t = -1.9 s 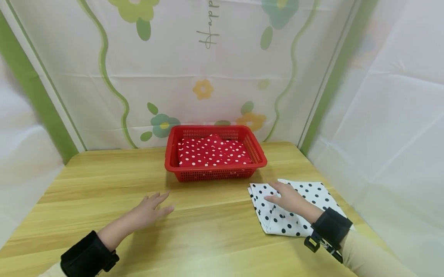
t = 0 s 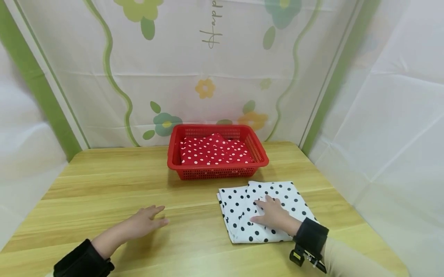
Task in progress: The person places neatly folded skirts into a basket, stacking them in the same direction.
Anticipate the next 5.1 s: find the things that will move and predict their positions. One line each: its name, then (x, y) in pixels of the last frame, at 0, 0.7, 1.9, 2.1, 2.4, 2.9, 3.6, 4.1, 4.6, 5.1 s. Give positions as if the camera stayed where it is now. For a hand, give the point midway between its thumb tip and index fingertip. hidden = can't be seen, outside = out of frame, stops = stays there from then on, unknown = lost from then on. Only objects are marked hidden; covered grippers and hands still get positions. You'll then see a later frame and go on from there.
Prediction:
white skirt with black polka dots: (263, 212) (248, 211) (228, 212) (221, 212) (218, 213) (220, 213) (216, 213) (219, 210) stops
right hand: (255, 213) (239, 212) (219, 214) (211, 213) (211, 206) (265, 197) (254, 202) (261, 198) (260, 195) (260, 193)

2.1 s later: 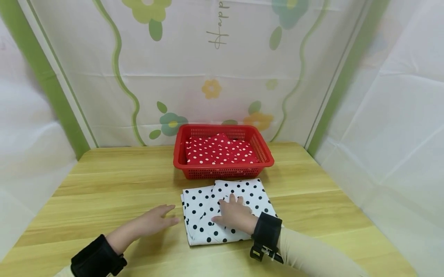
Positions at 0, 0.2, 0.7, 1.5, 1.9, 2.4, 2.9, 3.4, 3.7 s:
left hand: (176, 214) (176, 214) (175, 213) (179, 213) (178, 206) (178, 205) stops
right hand: (216, 213) (216, 206) (270, 197) (259, 202) (266, 198) (265, 195) stops

